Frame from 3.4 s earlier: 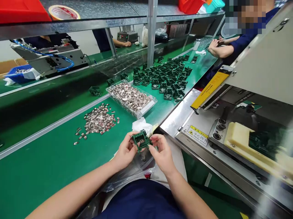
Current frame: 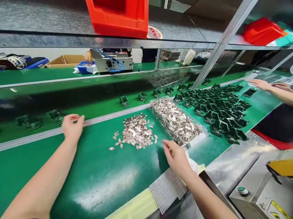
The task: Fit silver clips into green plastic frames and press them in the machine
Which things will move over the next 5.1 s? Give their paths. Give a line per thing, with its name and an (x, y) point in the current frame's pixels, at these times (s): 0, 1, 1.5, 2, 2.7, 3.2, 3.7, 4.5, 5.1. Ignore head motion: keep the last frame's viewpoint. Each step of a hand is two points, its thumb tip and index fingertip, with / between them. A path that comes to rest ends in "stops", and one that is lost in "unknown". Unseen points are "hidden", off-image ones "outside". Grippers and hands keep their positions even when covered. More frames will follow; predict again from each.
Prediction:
green plastic frame: (56, 116) (64, 128) (170, 170) (171, 178) (169, 184) (181, 200) (183, 176) (182, 175) (182, 177)
small silver clip: hidden (158, 137) (182, 178) hidden hidden hidden hidden hidden hidden
left hand: (85, 117)/(79, 115) (83, 128)/(65, 127) (176, 187)/(167, 160) (173, 190)/(170, 169) (171, 184)/(168, 171) (184, 203)/(178, 185) (187, 180)/(178, 165) (183, 178)/(178, 165) (181, 181)/(180, 167)
right hand: (165, 145)/(161, 142) (158, 138)/(160, 141) (185, 183)/(183, 181) (176, 183)/(181, 176) (173, 185)/(178, 181) (185, 202)/(195, 203) (178, 198)/(173, 208) (189, 204)/(186, 206) (185, 179)/(185, 186)

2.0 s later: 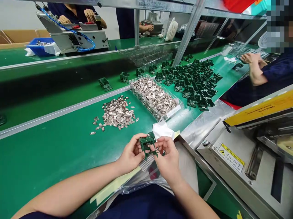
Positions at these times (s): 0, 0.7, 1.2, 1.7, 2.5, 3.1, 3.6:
green plastic frame: (148, 144) (146, 147) (155, 156) (158, 140) (158, 139) (158, 141) (161, 144)
left hand: (149, 151)/(146, 137) (147, 148)/(145, 139) (157, 158)/(154, 147) (161, 142)/(155, 133) (158, 141)/(155, 133) (157, 144)/(157, 134) (159, 146)/(160, 136)
right hand: (153, 146)/(157, 140) (149, 148)/(154, 144) (158, 157)/(166, 156) (157, 157)/(153, 165) (164, 159)/(162, 161) (160, 142)/(160, 147) (169, 149)/(170, 144)

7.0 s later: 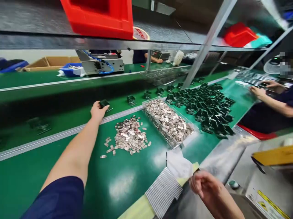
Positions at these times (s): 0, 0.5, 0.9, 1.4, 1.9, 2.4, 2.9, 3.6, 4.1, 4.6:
green plastic frame: (104, 105) (110, 110) stops
green plastic frame: (39, 125) (39, 125) (39, 125) (39, 125) (99, 177) (104, 175) (132, 167) (132, 167) (135, 172) (134, 178)
small silver clip: hidden hidden hidden (149, 142) hidden hidden hidden hidden outside (140, 199)

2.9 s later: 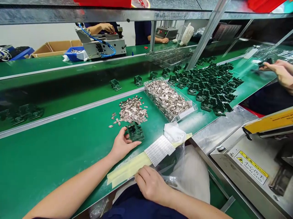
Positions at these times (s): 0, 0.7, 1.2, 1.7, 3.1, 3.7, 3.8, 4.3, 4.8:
green plastic frame: (135, 132) (135, 132) (137, 135) (136, 137) (143, 147) (143, 150) (144, 152) (166, 140) (169, 139)
small silver clip: hidden hidden (143, 162) (140, 151) hidden hidden hidden hidden hidden
left hand: (141, 141)/(131, 131) (140, 142)/(130, 132) (141, 145)/(132, 133) (142, 147)/(132, 137) (140, 151)/(140, 139) (142, 152)/(141, 141) (143, 154)/(143, 143) (168, 145)/(164, 134) (170, 141)/(166, 131)
right hand: (138, 176)/(137, 181) (136, 180)/(136, 180) (144, 161)/(146, 164) (140, 150)/(143, 153) (145, 148)/(146, 151) (145, 151)/(150, 151) (147, 153)/(152, 154) (177, 158)/(174, 160) (169, 155)/(166, 164)

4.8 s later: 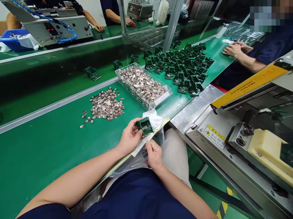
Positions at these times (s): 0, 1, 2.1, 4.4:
green plastic frame: (287, 152) (287, 152) (287, 152) (78, 78)
green plastic frame: (145, 127) (145, 128) outside hidden
left hand: (145, 129)/(142, 120) (144, 132)/(144, 122) outside (82, 77)/(69, 73)
right hand: (147, 142)/(146, 151) (146, 129)/(145, 132) outside (142, 123)/(138, 117)

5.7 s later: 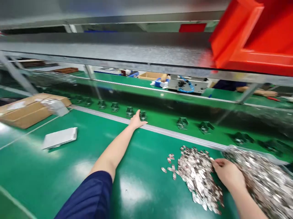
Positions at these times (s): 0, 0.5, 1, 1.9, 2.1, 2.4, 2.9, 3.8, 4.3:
green plastic frame: (142, 115) (141, 114) outside outside outside outside outside hidden hidden
left hand: (146, 123)/(138, 110) (148, 121)/(140, 110) outside/(211, 206) outside outside outside outside outside outside

